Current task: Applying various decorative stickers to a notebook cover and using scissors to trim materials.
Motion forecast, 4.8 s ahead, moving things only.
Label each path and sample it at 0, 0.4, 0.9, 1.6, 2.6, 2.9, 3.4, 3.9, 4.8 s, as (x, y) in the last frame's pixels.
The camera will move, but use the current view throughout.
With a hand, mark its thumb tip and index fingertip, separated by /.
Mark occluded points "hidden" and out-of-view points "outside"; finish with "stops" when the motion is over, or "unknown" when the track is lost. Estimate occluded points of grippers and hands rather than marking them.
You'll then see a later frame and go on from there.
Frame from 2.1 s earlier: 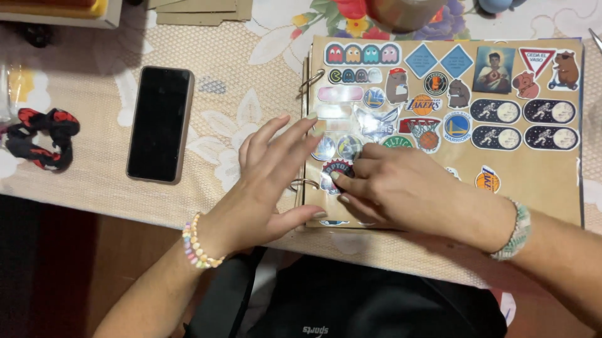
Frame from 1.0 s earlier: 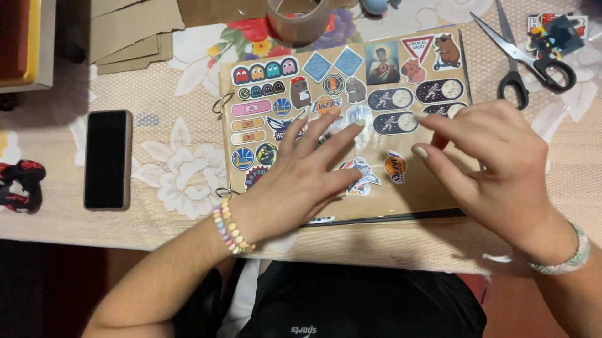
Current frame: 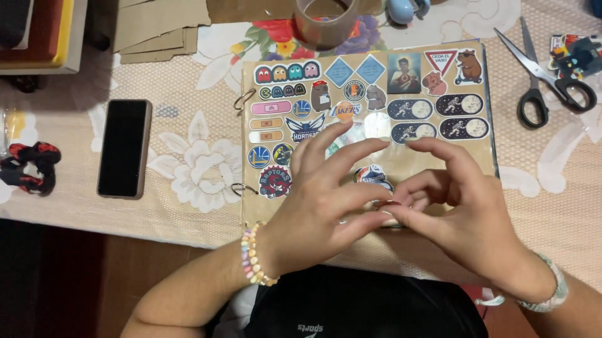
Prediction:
orange Lakers sticker: (388, 204) (392, 205) (398, 211) (399, 212) (402, 235) (400, 234) (365, 248) (333, 248) (378, 154)
left hand: (388, 214)/(384, 200) (369, 197)/(379, 200) (375, 206)/(381, 208) (379, 202)/(382, 208) (279, 277)/(380, 253) (253, 289)/(388, 247) (344, 261)/(358, 254) (317, 266)/(318, 252) (351, 194)/(352, 144)
right hand: (391, 216)/(410, 149) (396, 209)/(420, 154) (402, 215)/(436, 160) (404, 216)/(431, 161) (429, 246)/(413, 244) (419, 245)/(406, 240) (386, 257)/(372, 255) (374, 258)/(352, 240) (402, 151)/(406, 123)

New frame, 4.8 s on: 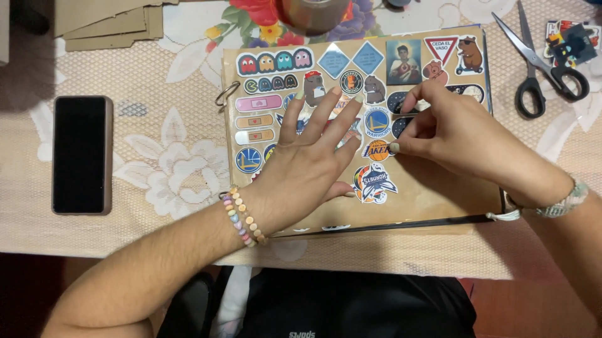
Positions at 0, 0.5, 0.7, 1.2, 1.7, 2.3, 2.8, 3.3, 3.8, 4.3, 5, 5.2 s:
orange Lakers sticker: (378, 150) (379, 151) (377, 150) (392, 150) stops
orange Lakers sticker: hidden hidden hidden hidden hidden hidden hidden hidden (394, 140) (405, 180) (406, 244) (408, 241)
sticker stack with Hornets logo on top: (373, 183) (373, 183) (373, 183) (373, 183) (373, 183) (383, 192) (379, 169) (376, 142) (354, 118) (360, 159) (371, 224) (368, 222)
left hand: (350, 193)/(351, 141) (348, 193)/(369, 145) (347, 189)/(371, 143) (239, 122)/(315, 60) (225, 171)/(332, 76) (379, 186)/(384, 180) (380, 177)/(376, 161) (378, 151)/(375, 126) (355, 131)/(347, 102) (388, 188)/(390, 163) (386, 227)/(386, 210) (390, 239)/(375, 241)
right hand: (404, 146)/(407, 116) (400, 147)/(407, 123) (388, 146)/(406, 124) (414, 145)/(419, 139) (396, 186)/(380, 177) (468, 151)/(467, 143) (468, 163)/(470, 146) (399, 156)/(403, 110) (411, 142)/(423, 97) (415, 185)/(435, 170) (422, 245)/(408, 239) (429, 235)/(409, 229)

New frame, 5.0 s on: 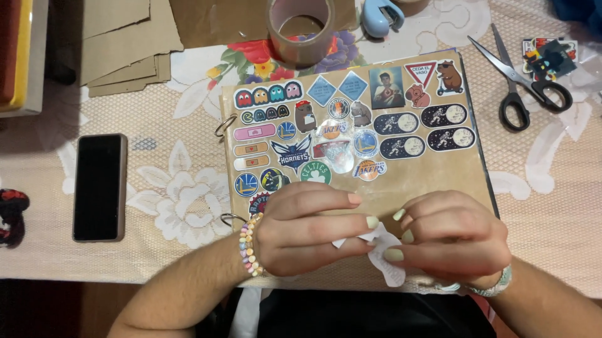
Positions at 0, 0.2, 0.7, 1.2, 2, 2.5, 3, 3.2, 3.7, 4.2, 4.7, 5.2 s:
orange Lakers sticker: (388, 258) (389, 255) (377, 212) (376, 202) (366, 194) (422, 170) (395, 204) (386, 204) (392, 208) (396, 208) (402, 228) (393, 224)
sticker stack with Hornets logo on top: (353, 239) (349, 238) (348, 210) hidden hidden (333, 153) (343, 178) (355, 214) (352, 217) (352, 218) (365, 205) (362, 220)
left hand: (369, 242)/(365, 226) (371, 254)/(355, 256) (354, 218)/(358, 213) (360, 207)/(359, 194) (362, 190)/(354, 188) (337, 165)/(334, 161) (365, 209)/(360, 208) (364, 232)/(359, 226) (353, 243)/(365, 220) (371, 267)/(374, 229) (375, 211)/(371, 214) (344, 251)/(363, 228)
right hand: (403, 259)/(392, 253) (408, 248)/(392, 243) (390, 208)/(383, 205) (386, 196)/(379, 191) (385, 202)/(379, 189) (436, 167)/(443, 160) (429, 248)/(412, 228) (417, 248)/(403, 232) (418, 249)/(409, 242) (417, 256)/(409, 243) (425, 262)/(430, 268) (394, 248)/(411, 240)

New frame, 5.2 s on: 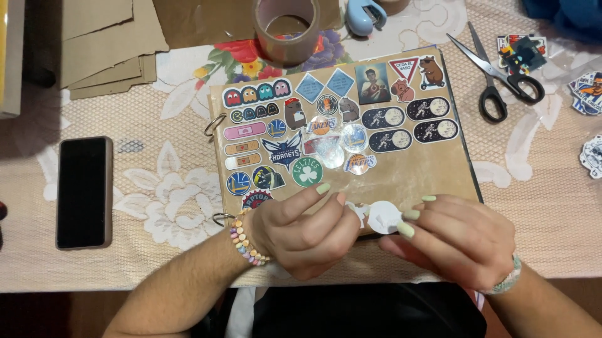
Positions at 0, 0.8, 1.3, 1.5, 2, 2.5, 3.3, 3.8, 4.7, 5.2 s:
orange Lakers sticker: (384, 217) (387, 217) (402, 164) (394, 160) (391, 159) (387, 159) (386, 163) (383, 164) (393, 164) (393, 164)
sticker stack with Hornets logo on top: (354, 212) (343, 218) (317, 164) (314, 161) (310, 160) (311, 160) (336, 150) (348, 195) (386, 206) (386, 206)
left hand: (338, 243)/(355, 221) (354, 237)/(358, 228) (327, 169)/(339, 160) (324, 166)/(338, 157) (321, 164)/(335, 156) (324, 163)/(336, 158) (336, 156)/(327, 135) (341, 185)/(346, 182) outside outside
right hand: (385, 240)/(401, 230) (412, 220)/(415, 215) (417, 160)/(424, 133) (406, 158)/(415, 132) (405, 157)/(409, 131) (398, 160)/(409, 131) (386, 161)/(393, 130) (379, 161)/(403, 149) (463, 112)/(466, 112) (470, 113)/(469, 112)

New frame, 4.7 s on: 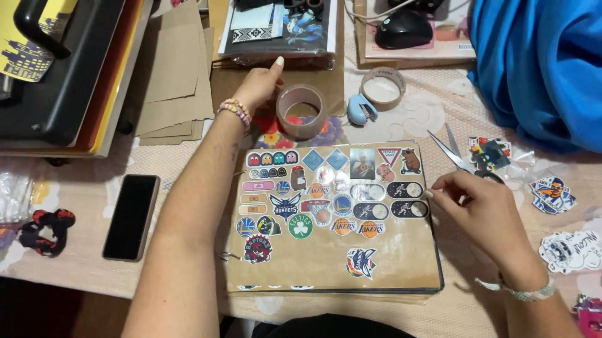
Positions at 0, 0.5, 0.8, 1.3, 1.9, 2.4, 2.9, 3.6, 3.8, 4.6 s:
piece of clear tape: hidden hidden hidden hidden hidden hidden (300, 114) (337, 177) (364, 202) (357, 201)
left hand: (281, 58)/(285, 85) (293, 70)/(294, 75) (278, 81)/(293, 84) (276, 99)/(285, 99) (271, 99)/(271, 103) (256, 100)/(252, 104) (281, 113)/(295, 113) (300, 172)/(312, 132) (325, 212)/(336, 182) (335, 201)/(331, 205)
right hand: (432, 194)/(436, 194) (439, 195)/(439, 194) (441, 195)/(439, 194) (442, 192)/(442, 191) (312, 150)/(301, 123) (299, 131)/(303, 128) (316, 128)/(316, 105) (386, 190)/(388, 192) (373, 209)/(382, 205) (376, 203)/(389, 201)

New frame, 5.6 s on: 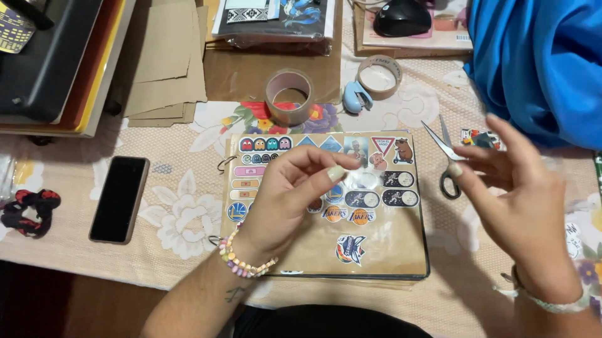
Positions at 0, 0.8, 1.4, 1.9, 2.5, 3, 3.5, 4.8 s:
black-handled scissors: (451, 155) (451, 155) (460, 149) (399, 243) (389, 236) (388, 232) (387, 241) (401, 139)
piece of clear tape: (362, 178) (372, 193) (371, 192) (367, 183) (361, 180) (360, 178) (375, 182) (338, 194)
left hand: (341, 175)/(340, 172) (352, 196)/(352, 189) (352, 198)/(354, 192) (349, 191)/(356, 186) (343, 185)/(341, 184) (343, 182)/(342, 182) (357, 187)/(336, 122) (330, 198)/(292, 134)
right hand: (456, 170)/(479, 125) (418, 173)/(419, 149) (466, 176)/(471, 140) (381, 291)/(390, 245) (368, 274)/(381, 242) (367, 267)/(381, 240) (362, 265)/(378, 241) (351, 193)/(356, 186)

